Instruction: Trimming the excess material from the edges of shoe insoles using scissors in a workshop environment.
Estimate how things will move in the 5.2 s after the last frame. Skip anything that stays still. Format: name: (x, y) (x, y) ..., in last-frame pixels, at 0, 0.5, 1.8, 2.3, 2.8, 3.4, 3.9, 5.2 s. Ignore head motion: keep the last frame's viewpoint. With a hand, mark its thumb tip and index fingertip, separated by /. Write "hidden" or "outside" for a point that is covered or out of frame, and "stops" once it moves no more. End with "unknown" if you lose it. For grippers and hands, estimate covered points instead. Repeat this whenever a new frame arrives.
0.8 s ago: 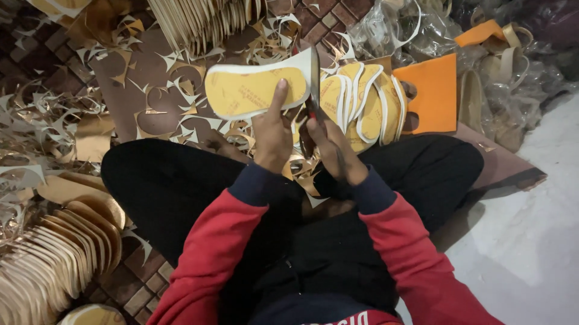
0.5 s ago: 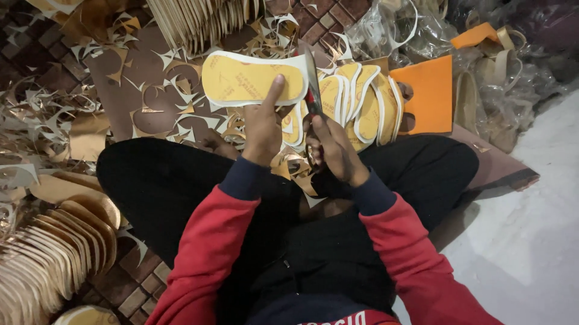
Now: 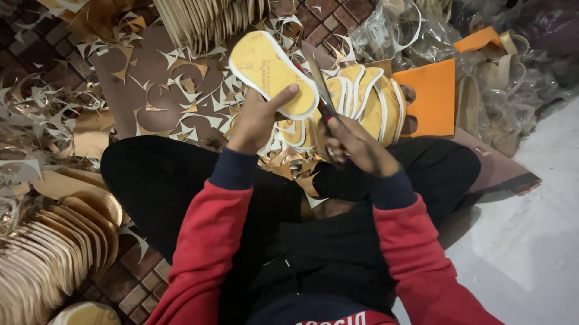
red-handled scissors: (324, 104) (343, 94) (398, 103) (401, 105) (402, 101) (459, 80) (351, 95) (320, 108)
yellow insole with white edge: (273, 76) (299, 86) (262, 106) stops
yellow insole with white edge: hidden hidden hidden hidden hidden (402, 65) (303, 107) (288, 122)
left hand: (299, 86)/(289, 76) (320, 104)/(311, 93) (305, 115)/(295, 93) (321, 121)/(328, 108) (322, 119)/(325, 108) (338, 120)/(330, 86) (299, 84)/(303, 94) (306, 94)/(295, 97)
right hand: (330, 117)/(320, 137) (326, 117)/(326, 118) (385, 105)/(393, 105) (376, 97)/(395, 106) (397, 95)/(402, 101) (418, 78)/(439, 76) (331, 113)/(331, 111) (327, 115)/(316, 139)

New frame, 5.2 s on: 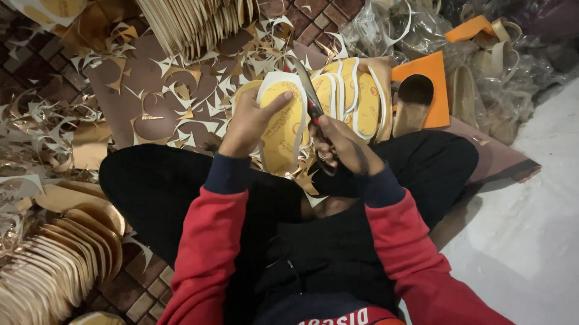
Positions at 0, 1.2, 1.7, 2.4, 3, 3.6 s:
red-handled scissors: (313, 107) (308, 104) (320, 102) (331, 99) (311, 110) (315, 106)
yellow insole with white edge: (281, 123) (258, 85) (271, 92) (291, 102) (283, 121) (281, 131)
left hand: (297, 94)/(287, 97) (258, 77)/(266, 72) (287, 90)/(283, 79) (326, 136)/(311, 109) (287, 83)/(281, 86) (295, 103)/(295, 101)
right hand: (319, 114)/(311, 138) (314, 117)/(307, 139) (316, 112)/(303, 131) (320, 118)/(321, 116) (296, 126)/(297, 127) (325, 124)/(320, 140)

